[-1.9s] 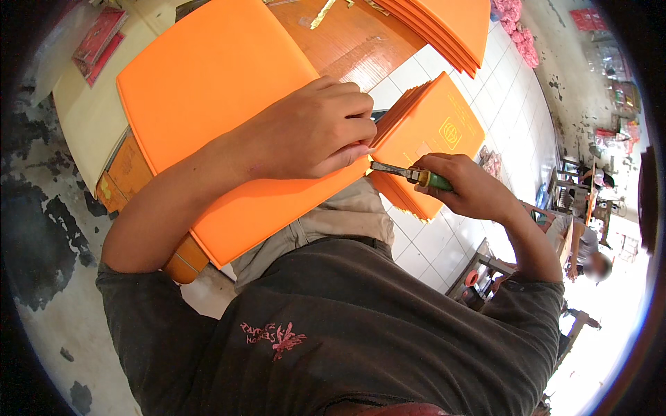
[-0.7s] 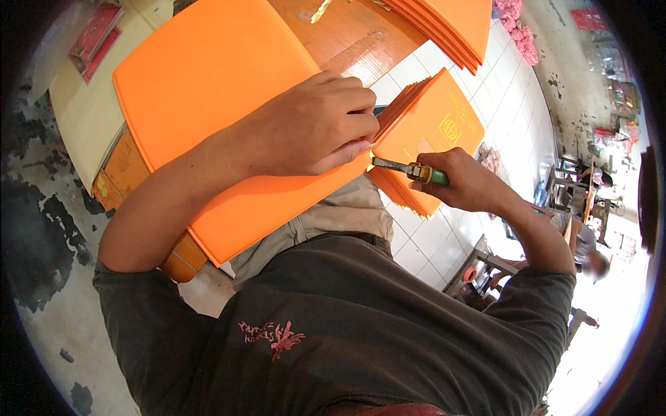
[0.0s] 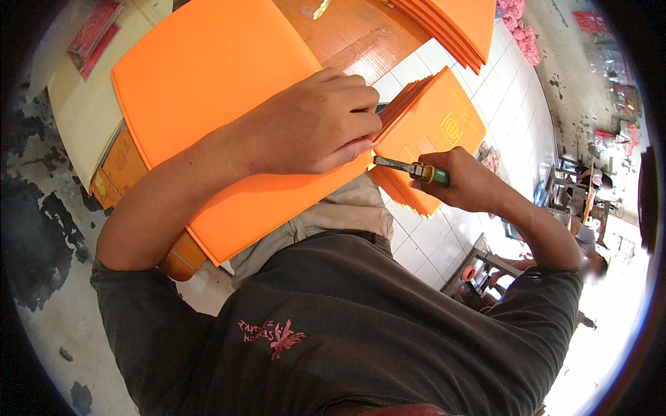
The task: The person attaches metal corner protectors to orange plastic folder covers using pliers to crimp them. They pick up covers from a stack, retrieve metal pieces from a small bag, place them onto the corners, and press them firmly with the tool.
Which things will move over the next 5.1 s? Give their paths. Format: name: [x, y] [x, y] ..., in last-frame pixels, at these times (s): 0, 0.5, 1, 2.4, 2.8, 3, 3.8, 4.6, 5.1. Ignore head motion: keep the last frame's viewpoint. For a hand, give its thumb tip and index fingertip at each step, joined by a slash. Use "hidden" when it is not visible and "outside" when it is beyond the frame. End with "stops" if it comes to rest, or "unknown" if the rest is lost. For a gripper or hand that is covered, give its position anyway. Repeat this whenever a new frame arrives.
orange folder cover: [234, 120] [235, 119] [234, 115] [264, 108] [265, 107] [261, 110] [250, 165] [173, 168] [166, 170]
green-handled pliers: [416, 171] [416, 170] [424, 162] [423, 132] [424, 132] [424, 134] [389, 185] [393, 183] [397, 182]
left hand: [369, 146]/[361, 135] [367, 146]/[361, 134] [356, 166]/[359, 139] [328, 179]/[359, 145] [322, 179]/[353, 155] [321, 179]/[351, 160] [250, 391]/[227, 361] outside outside/[97, 406]
right hand: [418, 187]/[426, 179] [417, 187]/[425, 178] [424, 180]/[423, 175] [420, 135]/[404, 145] [420, 136]/[405, 146] [420, 136]/[404, 145] [393, 198]/[389, 180] [401, 196]/[394, 176] [397, 198]/[401, 185]

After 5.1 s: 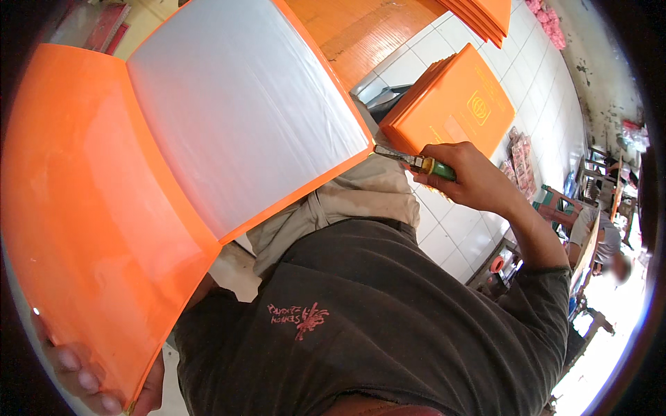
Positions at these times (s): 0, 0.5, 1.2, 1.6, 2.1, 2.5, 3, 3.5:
orange folder cover: [179, 154] [179, 155] [181, 154] [181, 153] [183, 149] [177, 149] [241, 79] [242, 96]
green-handled pliers: [420, 162] [423, 165] [425, 165] [427, 165] [425, 165] [443, 163] [456, 140] [458, 134]
left hand: [129, 402]/[98, 381] [131, 396]/[100, 376] [134, 390]/[106, 375] [134, 385]/[104, 370] [145, 394]/[116, 385] [162, 412]/[122, 400] [367, 185]/[375, 149] [354, 158]/[369, 137]
right hand: [420, 179]/[425, 166] [422, 183]/[430, 172] [422, 181]/[424, 170] [422, 181]/[424, 172] [424, 184]/[428, 171] [441, 179]/[437, 177] [451, 152]/[439, 153] [453, 146]/[442, 146]

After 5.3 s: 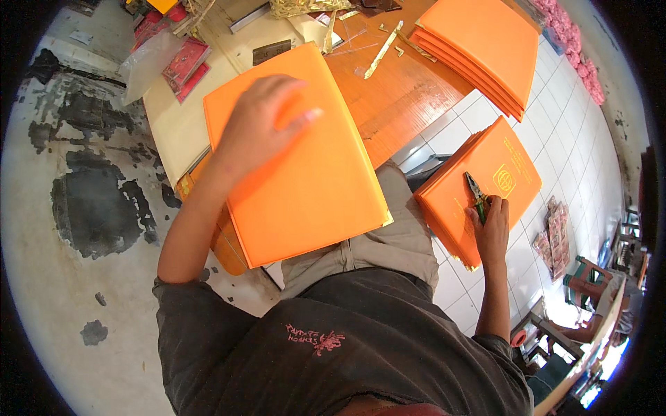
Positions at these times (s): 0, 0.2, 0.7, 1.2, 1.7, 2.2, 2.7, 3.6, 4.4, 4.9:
orange folder cover: [297, 166] [298, 164] [296, 160] [280, 153] [202, 133] [151, 98] [270, 176] [274, 193] [271, 195] [277, 193]
left hand: [316, 118]/[304, 87] [261, 100]/[236, 75] [210, 166]/[199, 152] [213, 181]/[214, 165] [169, 200]/[171, 173] [157, 215]/[140, 197] [221, 232]/[207, 232] [258, 261]/[247, 210] [239, 84]/[243, 73] outside
right hand: [473, 209]/[490, 202] [476, 210]/[493, 201] [390, 191]/[371, 187] [351, 231]/[340, 200] [332, 240]/[323, 209] [354, 151]/[363, 90] [433, 166]/[380, 84] [345, 193]/[354, 181] [347, 171]/[374, 166] [344, 139]/[364, 142]

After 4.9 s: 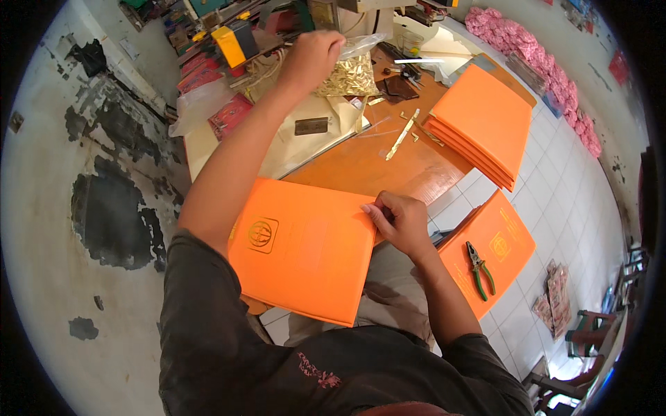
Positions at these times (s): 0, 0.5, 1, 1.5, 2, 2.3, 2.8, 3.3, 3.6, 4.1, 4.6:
gold metal corner protector: hidden hidden hidden [336, 36] [362, 135] [384, 193] [384, 200] [390, 187] [384, 186] [380, 194] [381, 192]
left hand: [344, 45]/[344, 41] [332, 57]/[338, 54] [337, 40]/[336, 39] [336, 33]/[336, 29] [356, 139]/[356, 130] [379, 193]/[380, 187] [384, 198]/[384, 193] [377, 200]/[377, 184] [376, 216]/[363, 196] [377, 215]/[367, 191] [378, 211]/[372, 186]
right hand: [367, 209]/[382, 212] [366, 210]/[382, 216] [368, 209]/[383, 216] [369, 208]/[383, 215] [379, 204]/[381, 203] [396, 201]/[392, 186] [395, 197]/[390, 190] [398, 186]/[395, 186] [390, 186]/[390, 187] [387, 192]/[386, 192] [389, 187]/[385, 188]

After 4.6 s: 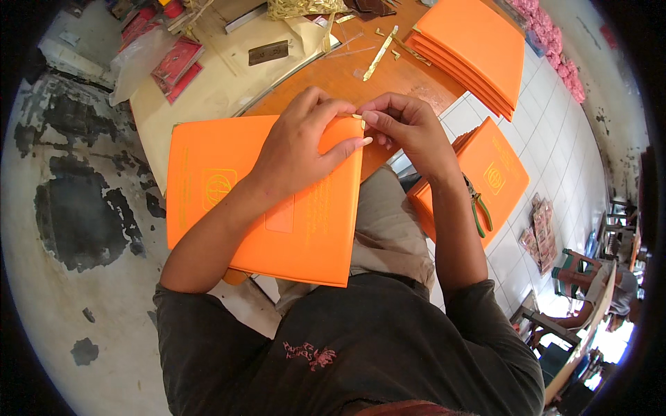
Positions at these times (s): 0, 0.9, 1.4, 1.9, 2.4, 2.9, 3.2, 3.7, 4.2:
orange folder cover: [268, 210] [268, 209] [274, 217] [282, 231] [285, 189] [253, 255] [266, 193] [276, 153] [282, 170]
gold metal corner protector: [360, 120] [361, 119] [371, 134] [389, 170] [356, 236] outside outside [376, 329] [394, 288]
left hand: [359, 143]/[348, 112] [341, 135]/[351, 113] [375, 161]/[361, 129] [386, 195]/[384, 164] [363, 269]/[341, 223] [305, 405]/outside [341, 391]/outside [356, 326]/[362, 332] [375, 296]/[382, 293]
right hand: [369, 113]/[364, 115] [381, 136]/[368, 117] [390, 150]/[379, 129] [394, 181]/[388, 185] [357, 222]/[355, 227] [354, 215]/[345, 209] [397, 137]/[389, 140] [372, 65]/[383, 75] [398, 89]/[389, 90]

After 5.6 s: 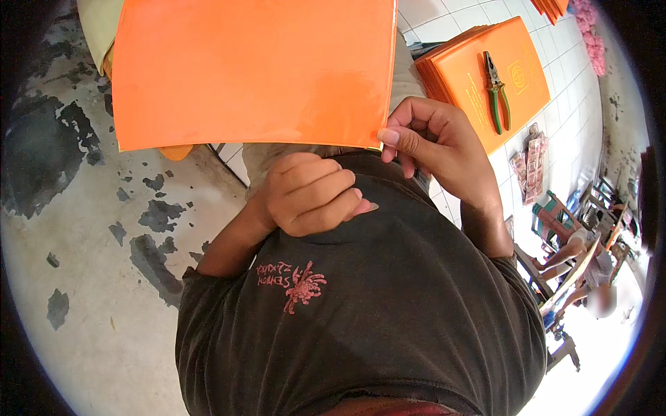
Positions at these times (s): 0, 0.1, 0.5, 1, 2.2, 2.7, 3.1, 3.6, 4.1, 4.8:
green-handled pliers: [495, 85] [495, 85] [495, 85] [495, 85] [495, 85] [495, 85] [495, 85] [498, 88] [504, 104] [429, 182]
left hand: [364, 191]/[354, 189] [362, 195]/[348, 183] [330, 124]/[354, 143] [358, 128]/[363, 141] [363, 132]/[366, 142] [372, 130]/[372, 133] [367, 141]/[369, 142] [369, 144]/[370, 141] stops
right hand: [384, 131]/[386, 141] [383, 128]/[386, 137] [383, 128]/[385, 135] [387, 141]/[383, 148] [389, 145]/[387, 149] [389, 144]/[386, 150] [390, 145]/[388, 150] [493, 96]/[511, 91] [507, 118]/[494, 110] [423, 202]/[421, 166]

